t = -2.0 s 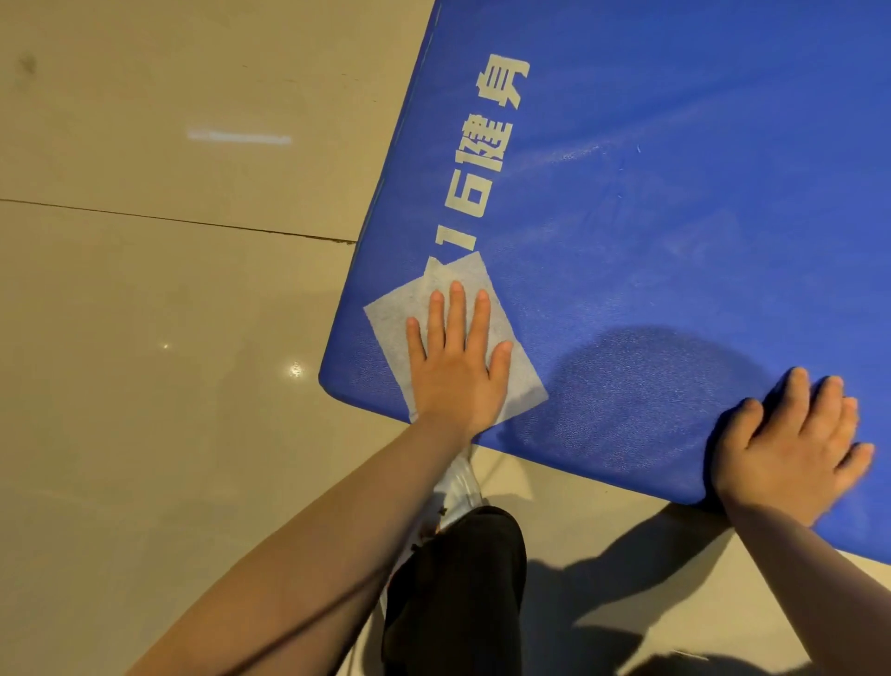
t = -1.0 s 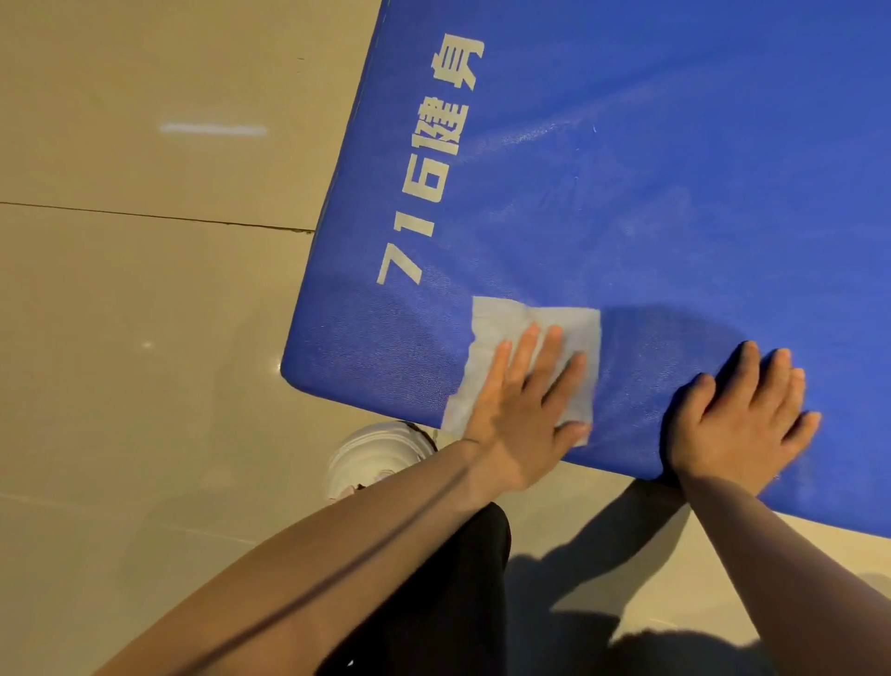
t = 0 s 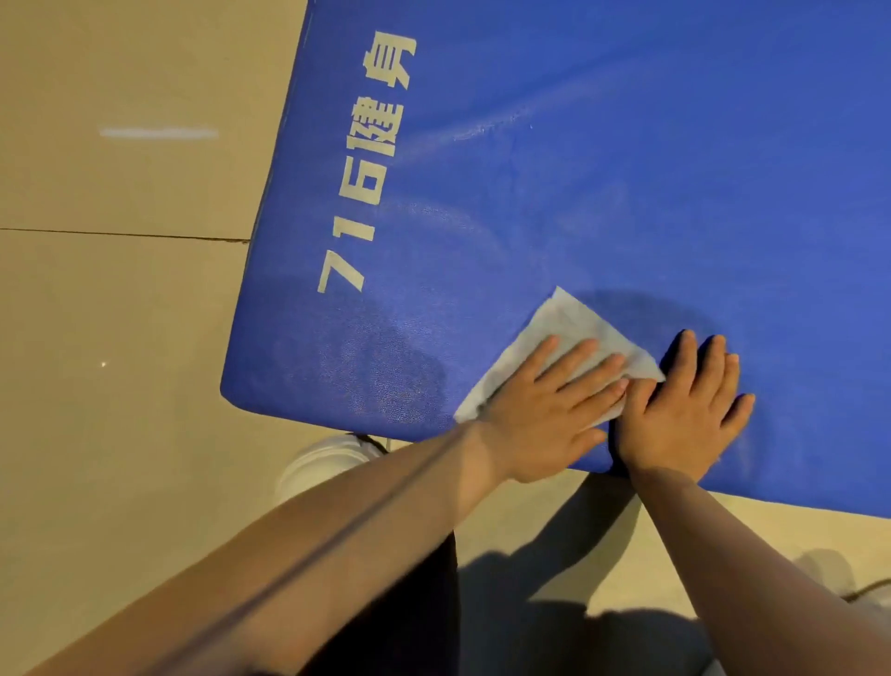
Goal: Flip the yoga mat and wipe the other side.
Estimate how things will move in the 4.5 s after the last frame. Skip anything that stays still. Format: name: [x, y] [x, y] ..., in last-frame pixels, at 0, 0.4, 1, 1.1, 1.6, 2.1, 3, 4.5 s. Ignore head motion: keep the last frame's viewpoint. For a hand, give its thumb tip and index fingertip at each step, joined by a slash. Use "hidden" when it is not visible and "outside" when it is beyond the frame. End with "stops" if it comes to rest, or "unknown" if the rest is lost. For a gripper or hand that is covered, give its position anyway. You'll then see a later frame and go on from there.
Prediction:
white cleaning wipe: [557, 374] [346, 308] [522, 412] [475, 378] [406, 297] [516, 380] [587, 362] [585, 365]
left hand: [590, 418]/[601, 372] [397, 318]/[389, 273] [553, 457]/[574, 412] [517, 413]/[528, 366] [454, 306]/[442, 258] [449, 328]/[430, 282] [398, 325]/[381, 282] [471, 415]/[460, 340]
right hand: [658, 375]/[698, 341] [657, 369]/[695, 338] [656, 368]/[695, 339] [658, 369]/[695, 340] [656, 367]/[692, 338] [570, 354]/[579, 323] [555, 362]/[587, 328] [538, 366]/[562, 320]

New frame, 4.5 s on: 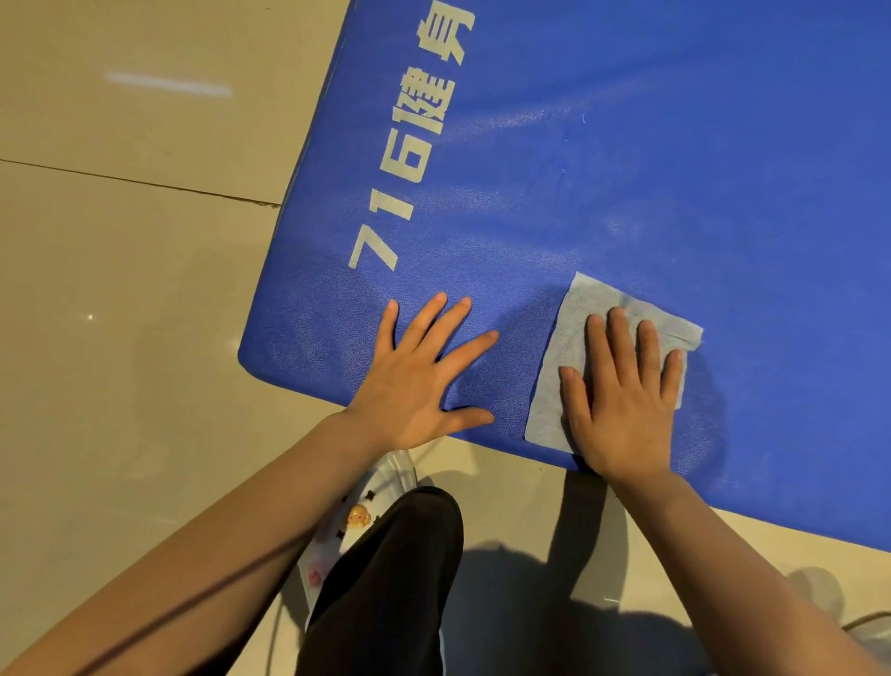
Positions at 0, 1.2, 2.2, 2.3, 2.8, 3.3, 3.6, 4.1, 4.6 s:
white cleaning wipe: [613, 371] [610, 313] [610, 313] [610, 313] [610, 313] [610, 313] [610, 313] [610, 313] [620, 338]
blue yoga mat with white lettering: [606, 244] [606, 244] [606, 244] [606, 244] [606, 244] [733, 272] [822, 295] [810, 339] [611, 257]

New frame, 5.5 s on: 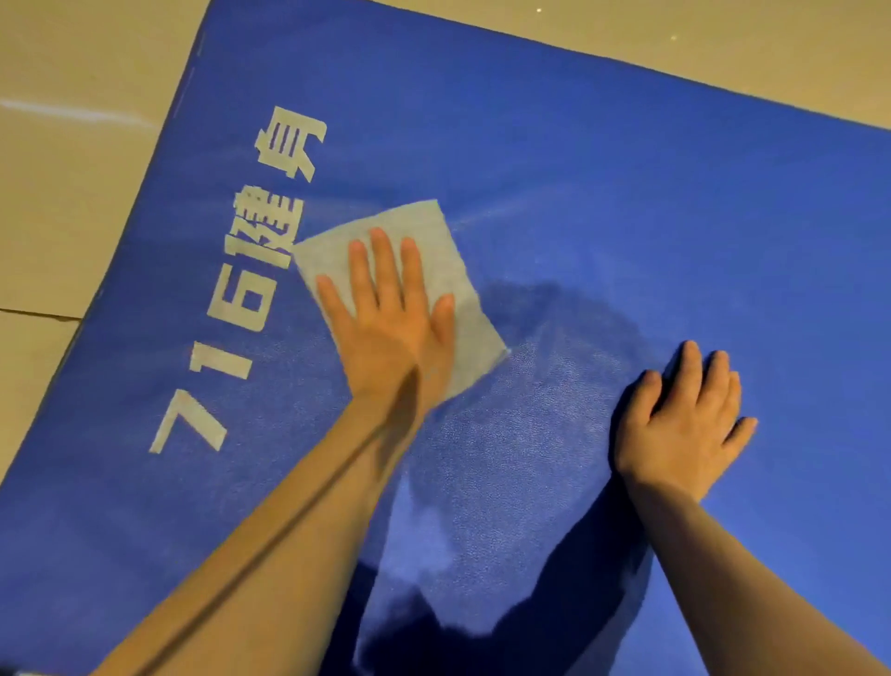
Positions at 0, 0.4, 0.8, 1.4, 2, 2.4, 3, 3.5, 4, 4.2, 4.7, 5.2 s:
white cleaning wipe: [400, 300] [288, 334] [214, 335] [407, 327] [467, 318] [493, 391] [540, 323] [220, 231] [510, 362] [366, 318] [196, 291] [540, 349]
left hand: [433, 296]/[394, 250] [331, 338]/[301, 282] [264, 328]/[208, 293] [450, 376]/[437, 318] [512, 339]/[509, 307] [535, 454]/[531, 395] [585, 348]/[591, 293] [281, 232]/[262, 186] [555, 392]/[552, 347] [423, 353]/[405, 302] [265, 286]/[230, 230] [592, 386]/[597, 337]

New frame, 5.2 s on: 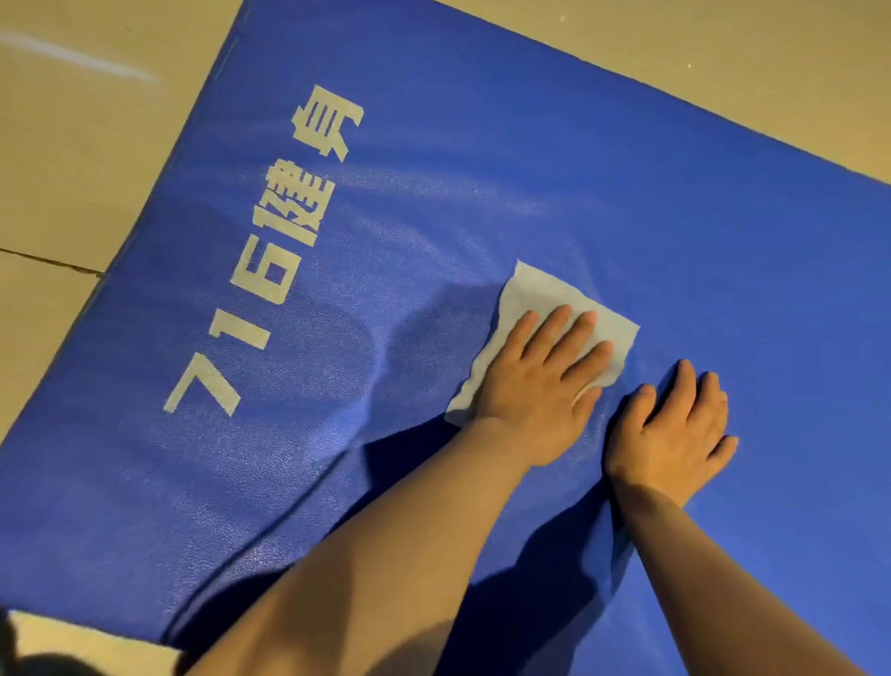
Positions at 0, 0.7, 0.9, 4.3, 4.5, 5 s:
white cleaning wipe: [543, 351] [242, 262] [469, 343] [508, 89] [476, 81] [244, 97]
left hand: [592, 391]/[599, 345] [314, 254]/[272, 208] [521, 357]/[513, 317] [564, 106]/[562, 58] [503, 104]/[511, 85] [296, 84]/[268, 51]

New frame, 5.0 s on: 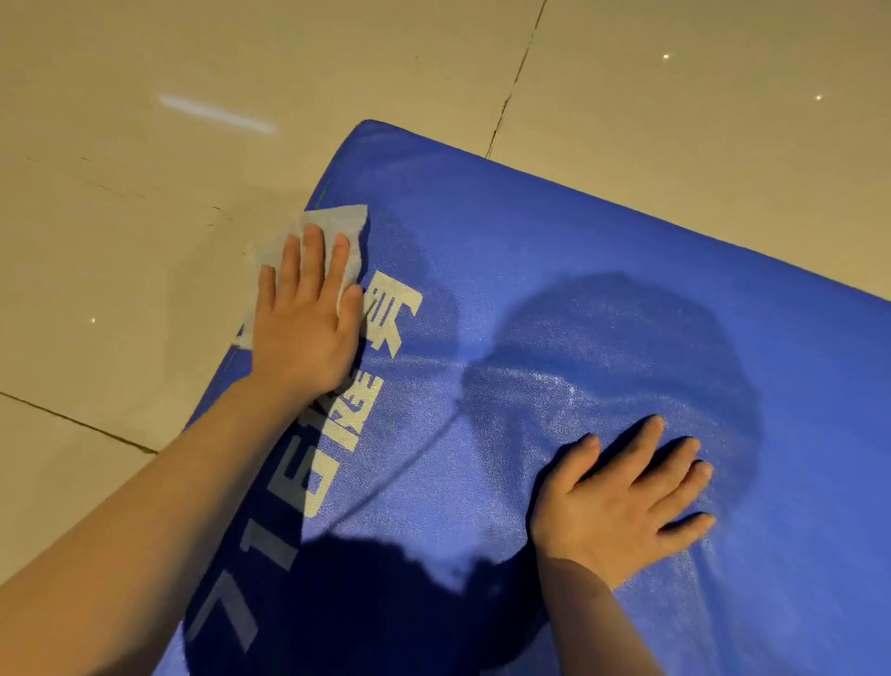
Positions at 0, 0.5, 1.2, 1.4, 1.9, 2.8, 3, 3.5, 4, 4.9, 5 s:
white cleaning wipe: [306, 279] [521, 431] [556, 534] [584, 472] [583, 524] [552, 324] [549, 324] [656, 263] [752, 294] [556, 307] [709, 350]
left hand: [352, 287]/[334, 232] [566, 483]/[574, 411] [595, 609]/[596, 540] [645, 541]/[627, 471] [454, 636]/[434, 550] [450, 634]/[442, 559] [452, 635]/[442, 557] stops

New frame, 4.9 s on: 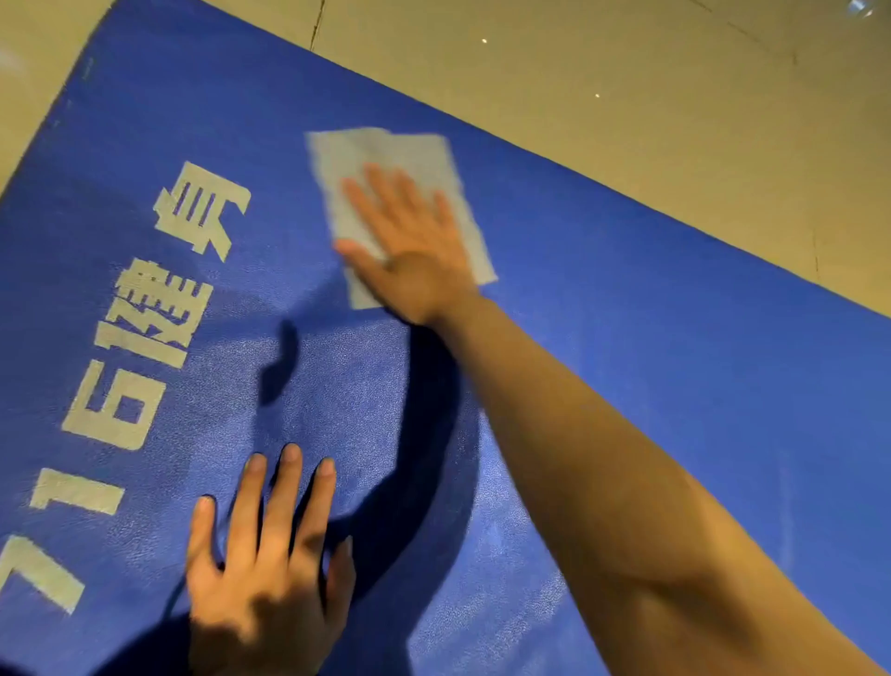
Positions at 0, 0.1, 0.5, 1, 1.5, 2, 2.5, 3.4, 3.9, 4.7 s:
white cleaning wipe: [400, 213] [529, 246] [553, 360] [570, 442] [291, 195] [395, 130] [181, 136] [212, 316] [300, 317] [220, 280]
left hand: [334, 528]/[312, 457] [335, 526]/[313, 458] [328, 527]/[307, 460] [181, 562]/[158, 481] [155, 563]/[134, 486] [159, 551]/[148, 484] [158, 555]/[141, 473] [158, 564]/[138, 485] [157, 565]/[139, 491] [154, 565]/[144, 489]
right hand: [344, 247]/[351, 187] [473, 252]/[493, 205] [507, 332]/[550, 309] [501, 480]/[538, 407] [212, 208]/[230, 149] [333, 84]/[390, 71] [117, 153]/[115, 89] [119, 390]/[133, 327] [211, 377]/[230, 305] [150, 340]/[133, 270]

